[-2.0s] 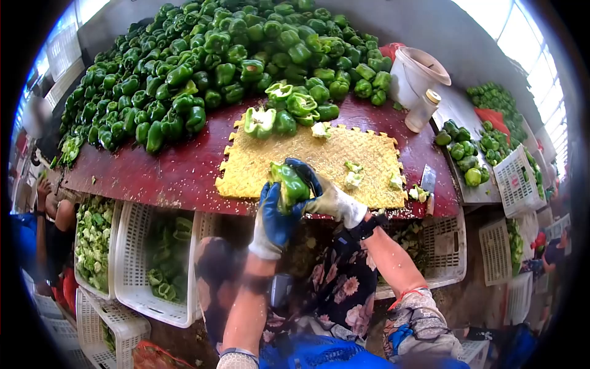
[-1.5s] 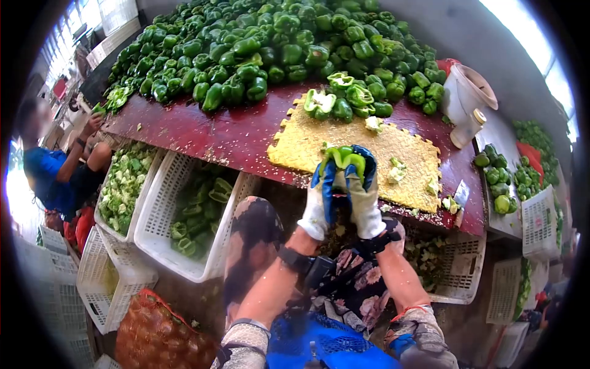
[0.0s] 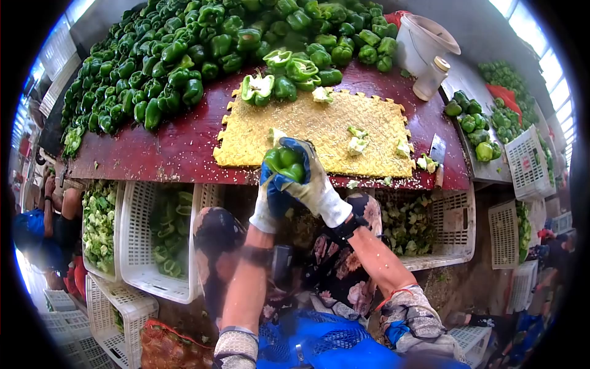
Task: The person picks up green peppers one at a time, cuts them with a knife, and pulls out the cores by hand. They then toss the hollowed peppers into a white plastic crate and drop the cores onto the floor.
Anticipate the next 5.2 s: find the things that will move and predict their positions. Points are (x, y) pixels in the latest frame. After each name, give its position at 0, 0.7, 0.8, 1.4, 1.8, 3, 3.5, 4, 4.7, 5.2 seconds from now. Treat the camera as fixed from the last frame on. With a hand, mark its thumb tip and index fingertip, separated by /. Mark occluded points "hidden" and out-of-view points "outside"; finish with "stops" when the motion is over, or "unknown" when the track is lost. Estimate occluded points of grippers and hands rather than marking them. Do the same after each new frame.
green bell pepper: (284, 163) (309, 144) (315, 132) (357, 93) (303, 140) (289, 171) (291, 166) (273, 163) (143, 206) hidden
green bell pepper: (284, 89) (284, 89) (284, 89) (284, 89) (284, 89) (284, 89) (284, 89) (284, 89) (282, 87) (288, 105)
left hand: (280, 164)/(287, 151) (301, 153)/(275, 124) (299, 141)/(281, 117) (249, 117)/(263, 99) (264, 123)/(298, 117) (274, 154)/(290, 147) (277, 153)/(287, 148) (258, 156)/(255, 146) (178, 177)/(192, 159) (222, 177)/(230, 163)
right hand: (273, 178)/(290, 137) (331, 128)/(312, 127) (336, 117)/(325, 115) (335, 104)/(348, 89) (326, 114)/(306, 117) (294, 172)/(287, 163) (313, 158)/(311, 141) (343, 130)/(351, 106) (282, 98)/(285, 69) (291, 109)/(289, 86)

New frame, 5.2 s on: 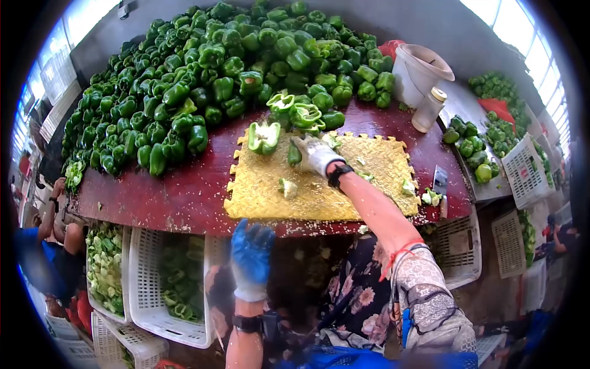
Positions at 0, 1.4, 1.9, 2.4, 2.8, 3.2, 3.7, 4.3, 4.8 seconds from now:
green bell pepper: (295, 152) (290, 247) (287, 241) (306, 216) (347, 212) (288, 233) (149, 259) hidden hidden
green bell pepper: (264, 137) (264, 137) (264, 137) (264, 137) (264, 137) (264, 137) (263, 138) (288, 182) (288, 187)
left hand: (238, 233)/(244, 218) (288, 222)/(279, 210) (269, 219)/(290, 211) (258, 215)/(282, 202) (222, 216)/(246, 197) (270, 227)/(267, 204) (181, 233)/(197, 213) (236, 223)/(240, 215) (251, 221)/(253, 215)
right hand: (300, 159)/(296, 135) (299, 251)/(286, 221) (297, 223)/(292, 210) (307, 229)/(306, 203) (368, 199)/(339, 187) (290, 232)/(282, 218) (271, 154)/(272, 130) (299, 170)/(285, 165) (296, 204)/(291, 181)

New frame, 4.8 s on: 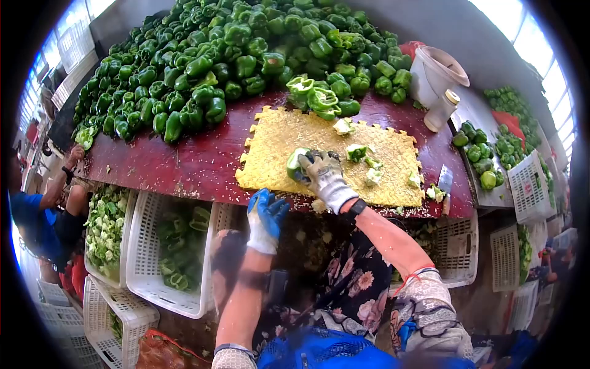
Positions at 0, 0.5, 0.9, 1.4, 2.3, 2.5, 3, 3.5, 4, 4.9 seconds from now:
green bell pepper: (300, 164) (295, 197) (308, 194) (305, 191) (305, 195) (331, 166) (320, 178) (299, 202) (313, 212) (176, 212)
left hand: (262, 190)/(264, 186) (284, 183)/(291, 178) (299, 187)/(301, 175) (303, 187)/(297, 171) (292, 185)/(312, 179) (262, 182)/(277, 169) (250, 176)/(268, 165) (271, 190)/(294, 179) (295, 203)/(310, 192) (192, 212)/(217, 178)
right hand: (307, 179)/(304, 156) (312, 198)/(300, 182) (336, 157)/(326, 157) (325, 204)/(314, 188) (317, 221)/(311, 188) (342, 176)/(345, 149) (336, 170)/(336, 158) (322, 197)/(327, 163) (324, 185)/(318, 172) (337, 128)/(345, 113)

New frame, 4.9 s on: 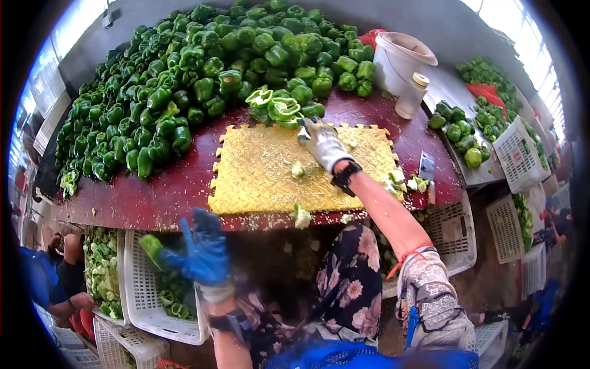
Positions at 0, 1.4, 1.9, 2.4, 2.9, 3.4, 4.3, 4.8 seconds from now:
green bell pepper: (284, 109) (263, 239) (263, 235) (270, 227) (272, 222) (275, 219) (280, 172) (296, 158)
left hand: (166, 249)/(184, 212) (238, 220)/(254, 203) (250, 218)/(253, 204) (273, 217)/(270, 197) (280, 211)/(280, 193) (259, 201)/(269, 193) (207, 194)/(228, 180) (200, 201)/(222, 183)
right hand: (300, 137)/(306, 120) (275, 247)/(258, 212) (273, 245)/(268, 212) (277, 238)/(269, 206) (276, 234)/(275, 201) (282, 207)/(285, 192) (302, 174)/(293, 167) (298, 175)/(284, 167)

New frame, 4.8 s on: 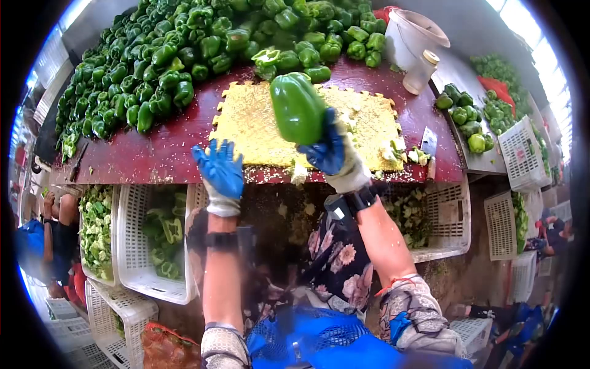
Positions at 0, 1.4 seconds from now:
pepper core scraps: (350, 122) (373, 137)
left hand: (196, 148)/(221, 132) (372, 157)/(362, 121)
right hand: (298, 122)/(284, 116) (377, 133)/(380, 118)

